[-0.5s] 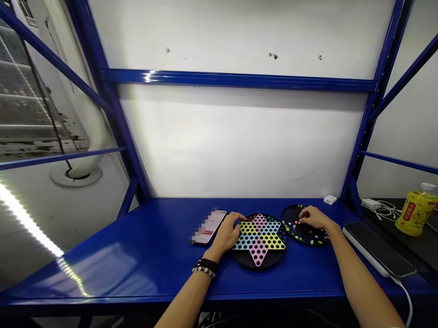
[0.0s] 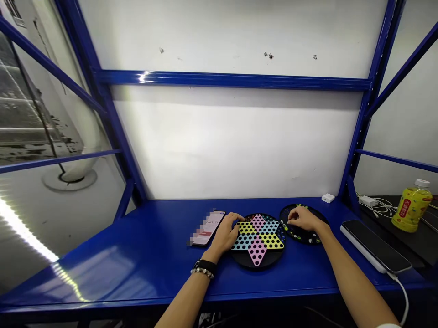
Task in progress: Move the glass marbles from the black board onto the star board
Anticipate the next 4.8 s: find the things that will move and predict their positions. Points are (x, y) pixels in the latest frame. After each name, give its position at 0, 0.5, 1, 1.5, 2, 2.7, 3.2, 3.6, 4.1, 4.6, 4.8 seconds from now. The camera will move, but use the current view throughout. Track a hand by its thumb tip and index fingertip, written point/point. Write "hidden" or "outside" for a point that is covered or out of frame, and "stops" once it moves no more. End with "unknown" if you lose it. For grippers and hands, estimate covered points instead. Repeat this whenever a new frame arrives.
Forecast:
white glass marble: hidden hidden hidden (267, 252) (265, 263) hidden hidden hidden hidden hidden hidden
white glass marble: hidden hidden hidden hidden hidden (320, 237) (316, 230) (270, 254) (269, 255) hidden hidden
right hand: (289, 222)/(289, 224) (284, 223)/(281, 229) (289, 231)/(284, 231) (268, 265)/(264, 256) (288, 223)/(287, 228) (321, 237)/(320, 238) (313, 230)/(314, 232) (270, 263)/(267, 257) (303, 224)/(300, 227) (303, 236)/(302, 239) (284, 246)/(284, 247)

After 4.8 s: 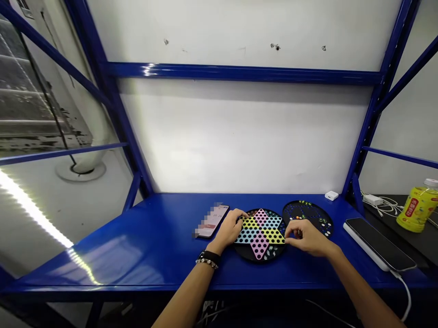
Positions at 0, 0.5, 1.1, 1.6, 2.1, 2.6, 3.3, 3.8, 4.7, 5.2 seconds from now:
green glass marble: hidden hidden hidden (298, 232) (298, 232) hidden hidden (293, 231) (239, 248) (241, 251)
right hand: (286, 240)/(286, 242) (306, 226)/(303, 229) (312, 227)/(308, 225) (311, 240)/(309, 241) (313, 238)/(313, 239) (299, 231)/(290, 231) (295, 235)/(293, 235) (295, 237)/(293, 234) (245, 255)/(246, 257) (299, 197)/(299, 194)

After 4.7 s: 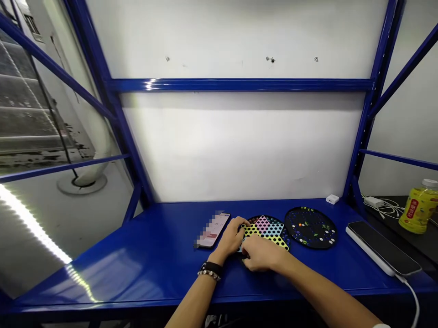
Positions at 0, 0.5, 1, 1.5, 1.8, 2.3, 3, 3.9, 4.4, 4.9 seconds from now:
yellow-green glass marble: (305, 209) (302, 208) (300, 208) (296, 208) hidden hidden hidden hidden (242, 257) (242, 257)
right hand: (248, 263)/(249, 265) (301, 201)/(301, 198) (301, 208)/(300, 205) (297, 209)/(295, 208) (293, 211)/(291, 209) (293, 212)/(290, 213) (289, 221)/(286, 222) (276, 235)/(270, 234) (246, 265)/(243, 263) (304, 223)/(303, 219)

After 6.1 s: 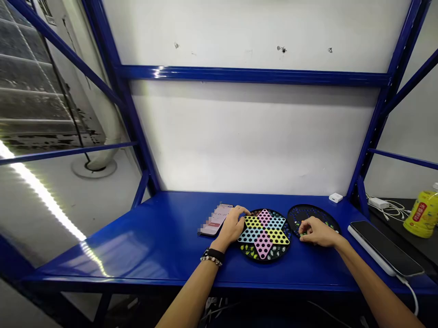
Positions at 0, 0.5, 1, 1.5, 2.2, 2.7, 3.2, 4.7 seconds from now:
left hand: (241, 219)/(249, 216) (237, 219)/(245, 217) (232, 212)/(234, 219) (231, 210)/(235, 214) (234, 210)/(238, 215) (235, 210)/(238, 215) (236, 210)/(239, 216) (239, 210)/(241, 217)
right hand: (302, 239)/(302, 236) (305, 238)/(307, 234) (258, 224)/(254, 222) (251, 220)/(247, 217) (316, 214)/(315, 215) (326, 223)/(323, 223) (330, 221)/(329, 221) (317, 216)/(321, 226)

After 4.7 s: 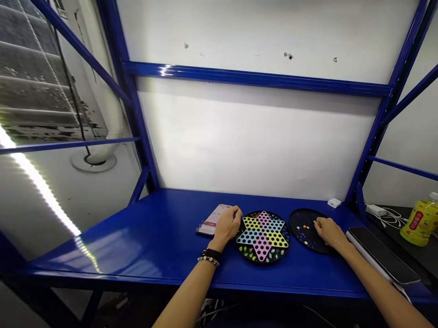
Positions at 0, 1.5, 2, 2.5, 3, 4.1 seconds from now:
orange glass marble: (307, 228) (305, 225) (263, 218) hidden hidden hidden
left hand: (239, 211)/(241, 218) (240, 220)/(245, 221) (244, 219)/(244, 221) (240, 212)/(241, 214) (238, 213)/(240, 215) (245, 222)/(244, 222)
right hand: (316, 220)/(320, 230) (306, 226)/(304, 227) (264, 220)/(261, 222) (244, 225)/(240, 228) (240, 224)/(239, 226) (257, 212)/(257, 217)

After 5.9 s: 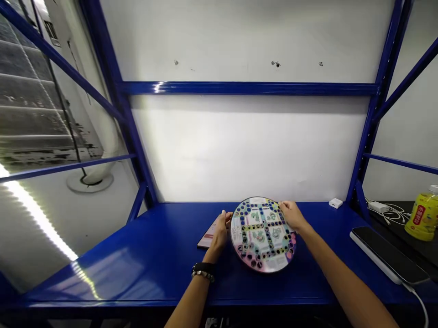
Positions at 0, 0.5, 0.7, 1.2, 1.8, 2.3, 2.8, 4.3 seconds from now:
round black lid with printed game board: (263, 234) (265, 244) (264, 242) (264, 244) (264, 243) (266, 239) (318, 215) (315, 234)
right hand: (280, 200)/(282, 210) (277, 215)/(278, 221) (276, 216)/(277, 223) (266, 232)/(266, 219) (269, 231)/(280, 223) (274, 214)/(287, 217) (319, 221)/(325, 226) (285, 232)/(290, 244)

